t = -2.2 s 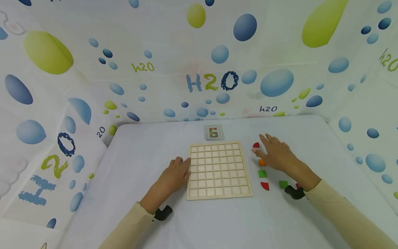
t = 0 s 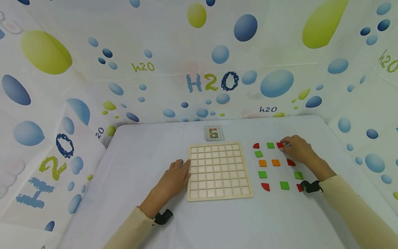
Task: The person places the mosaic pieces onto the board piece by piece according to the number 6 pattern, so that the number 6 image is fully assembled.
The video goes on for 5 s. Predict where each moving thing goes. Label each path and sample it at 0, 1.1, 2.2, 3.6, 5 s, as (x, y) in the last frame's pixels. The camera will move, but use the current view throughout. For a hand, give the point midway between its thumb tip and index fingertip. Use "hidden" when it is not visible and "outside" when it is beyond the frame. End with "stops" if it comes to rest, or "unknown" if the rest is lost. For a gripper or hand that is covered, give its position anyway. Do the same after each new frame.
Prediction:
red quarter-circle mosaic piece: (280, 145) (276, 144) (242, 147) (224, 153) (222, 155)
right hand: (276, 147) (272, 145) (238, 148) (219, 155) (233, 145)

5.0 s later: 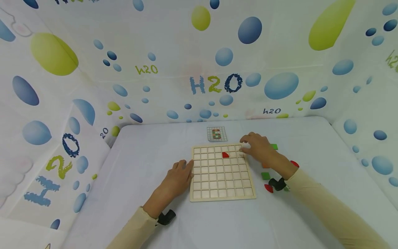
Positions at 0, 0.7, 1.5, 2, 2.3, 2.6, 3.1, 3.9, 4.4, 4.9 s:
green square mosaic piece: (274, 147) (274, 147) (274, 149) (266, 147) (255, 147) (245, 151) (232, 156) (219, 156) stops
right hand: (236, 147) (268, 148) (270, 150) (262, 147) (251, 149) (241, 151) (228, 155) (214, 158) stops

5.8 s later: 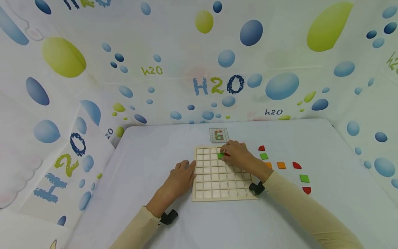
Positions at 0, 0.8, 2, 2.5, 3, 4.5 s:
red quarter-circle mosaic piece: (262, 148) hidden (262, 147) (249, 147) (228, 149) (214, 155)
right hand: (216, 156) (254, 146) (258, 148) (245, 147) (224, 151) (209, 157)

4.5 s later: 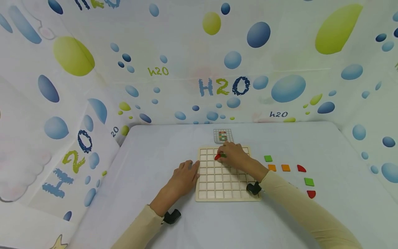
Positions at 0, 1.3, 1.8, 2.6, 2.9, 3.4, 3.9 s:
green square mosaic piece: (268, 158) (268, 158) (268, 158) (268, 159) (268, 159) (265, 157) (252, 156)
right hand: (213, 158) (250, 145) (263, 155) (264, 160) (263, 160) (260, 158) (248, 158)

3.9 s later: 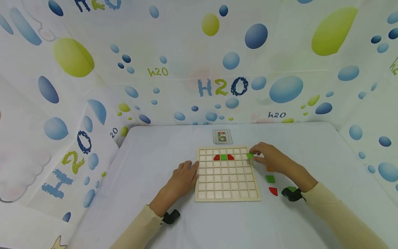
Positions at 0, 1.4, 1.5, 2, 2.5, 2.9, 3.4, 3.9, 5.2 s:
green square mosaic piece: (251, 156) (219, 164) stops
right hand: (246, 158) (213, 166) (213, 165) (212, 166) (212, 165) (230, 156) (258, 158) (266, 169) (261, 166)

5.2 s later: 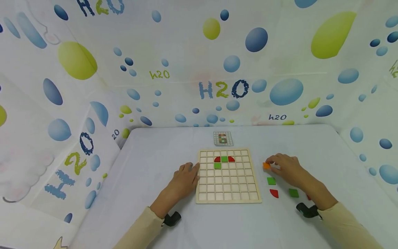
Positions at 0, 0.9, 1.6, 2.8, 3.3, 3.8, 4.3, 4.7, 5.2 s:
orange square mosaic piece: (267, 166) (237, 165) (222, 171) (218, 172) stops
right hand: (262, 168) (233, 167) (218, 173) (214, 174) (213, 174) (220, 171) (246, 162) (268, 161) (281, 169)

